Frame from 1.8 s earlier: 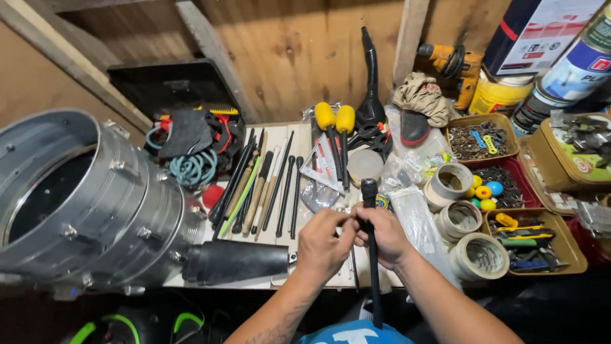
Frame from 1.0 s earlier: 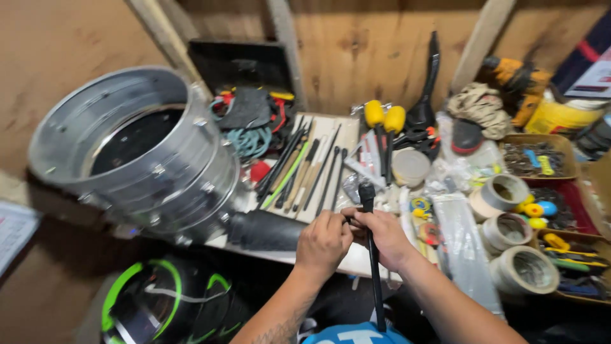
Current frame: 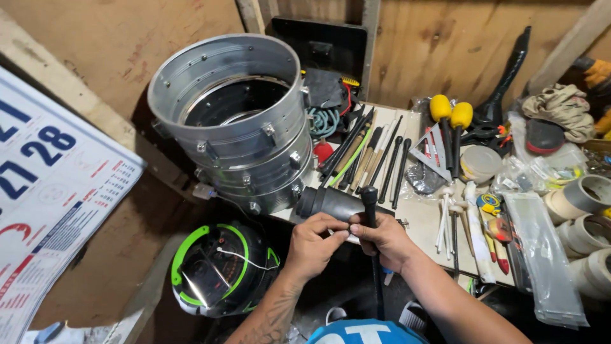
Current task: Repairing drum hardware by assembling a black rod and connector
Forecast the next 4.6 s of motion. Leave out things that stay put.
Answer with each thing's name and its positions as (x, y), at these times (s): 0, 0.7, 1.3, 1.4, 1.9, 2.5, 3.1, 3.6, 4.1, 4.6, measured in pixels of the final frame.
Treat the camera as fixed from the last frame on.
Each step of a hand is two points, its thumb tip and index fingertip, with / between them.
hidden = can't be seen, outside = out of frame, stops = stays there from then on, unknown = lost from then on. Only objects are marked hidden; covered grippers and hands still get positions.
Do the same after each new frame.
black rod with bulbous head (drum mallet): (375, 258) (343, 271) (387, 269) (393, 269) (373, 246) (422, 239) (486, 225) (504, 219) (472, 195) (460, 195)
left hand: (346, 233)/(348, 225) (309, 254)/(308, 244) (146, 334)/(152, 326) (130, 338)/(130, 333) (289, 262)/(281, 269) (418, 253)/(420, 234) (476, 236)/(481, 219) (483, 226)/(503, 212) (474, 197)/(477, 185) (464, 186)/(468, 182)
right hand: (348, 227)/(352, 221) (316, 246)/(317, 249) (364, 242)/(362, 242) (373, 236)/(369, 234) (375, 228)/(374, 221) (452, 231)/(450, 219) (527, 227)/(534, 200) (568, 229)/(569, 200) (529, 215)/(541, 194) (506, 223)/(515, 198)

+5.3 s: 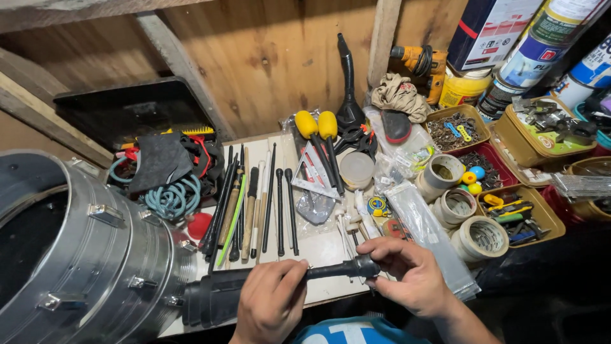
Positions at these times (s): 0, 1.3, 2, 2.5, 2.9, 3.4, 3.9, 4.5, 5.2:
black rod with bulbous head (drum mallet): (307, 274) (320, 288) (344, 268) (337, 246) (335, 250) (335, 249) (333, 252) stops
left hand: (304, 276)/(304, 264) (315, 297)/(316, 277) (319, 297)/(322, 300) (312, 279)/(320, 306) (319, 289)/(328, 289) (316, 283)/(335, 289) (312, 284)/(333, 301) (313, 286)/(335, 303) (317, 287)/(332, 292)
right hand: (370, 281)/(376, 259) (369, 279)/(369, 255) (403, 220)/(392, 208) (355, 212)/(349, 205) (349, 224)/(351, 226) (357, 222)/(355, 217) (361, 220)/(359, 222) (361, 223)/(360, 222) (366, 227)/(368, 215)

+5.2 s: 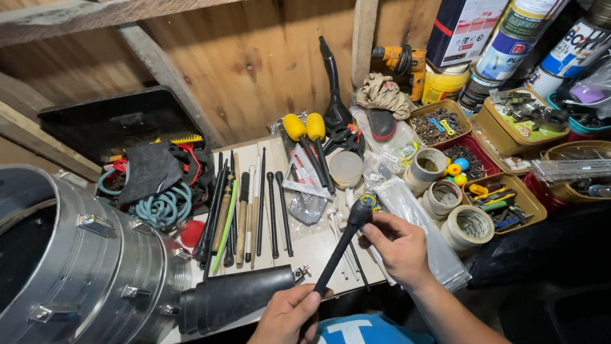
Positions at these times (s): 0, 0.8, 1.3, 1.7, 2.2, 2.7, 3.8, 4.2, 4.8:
black rod with bulbous head (drum mallet): (335, 260) (335, 263) (331, 262) (331, 257) (339, 256) (340, 260) (353, 262) (352, 265) (350, 257)
left hand: (319, 292)/(334, 296) (318, 294)/(334, 304) (313, 292)/(326, 303) (314, 291)/(331, 300) (320, 286)/(341, 295) (321, 293)/(338, 304) (332, 299)/(349, 311) (329, 298)/(351, 313) (328, 290)/(350, 306)
right hand: (364, 229)/(366, 217) (368, 230)/(371, 226) (367, 226)/(370, 229) (360, 225)/(365, 231) (379, 219)/(381, 212) (385, 221)/(385, 216) (393, 221)/(399, 224) (389, 223)/(396, 224) (389, 215)/(389, 208)

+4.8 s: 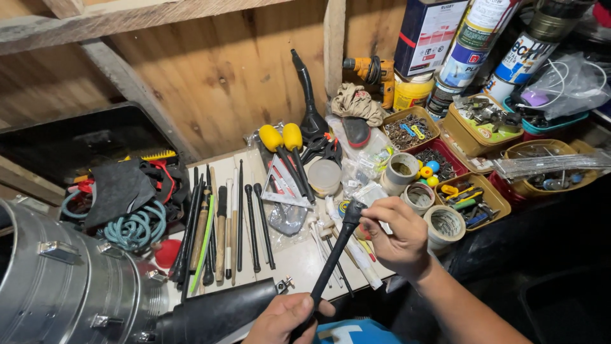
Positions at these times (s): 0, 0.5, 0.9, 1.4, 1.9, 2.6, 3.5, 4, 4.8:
black rod with bulbous head (drum mallet): (330, 264) (317, 252) (319, 265) (319, 271) (322, 268) (323, 273) (327, 276) (334, 279) (334, 279)
left hand: (311, 299)/(334, 313) (298, 288)/(316, 300) (300, 296)/(322, 316) (304, 298)/(324, 314) (307, 299)/(311, 313) (307, 302)/(309, 318) (313, 303)/(306, 326) (319, 309)/(319, 318) (320, 307)/(321, 321)
right hand: (365, 219)/(365, 213) (362, 206)/(356, 208) (361, 222)/(356, 215) (360, 227)/(357, 219) (359, 228)/(363, 222) (360, 234)/(362, 231) (363, 236)/(362, 226) (377, 231)/(371, 228) (371, 240)/(368, 230)

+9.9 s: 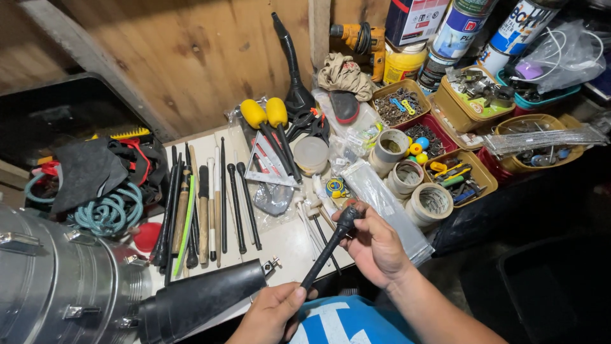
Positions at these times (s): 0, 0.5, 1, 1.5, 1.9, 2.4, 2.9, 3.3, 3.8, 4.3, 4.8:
black rod with bulbous head (drum mallet): (321, 260) (318, 258) (306, 266) (305, 270) (309, 270) (327, 267) (323, 278) (297, 310) outside outside outside
left hand: (306, 287)/(320, 299) (300, 283)/(317, 297) (297, 280)/(302, 269) (296, 284)/(299, 275) (299, 282)/(305, 298) (316, 279)/(327, 289) (334, 295)/(333, 289) (315, 333)/(307, 321) outside outside outside
right hand: (355, 223)/(355, 212) (353, 227)/(355, 209) (364, 225)/(358, 219) (375, 223)/(372, 235) (361, 240)/(362, 221) (378, 233)/(377, 227) (370, 241)/(367, 242) (332, 299)/(329, 303) outside outside outside

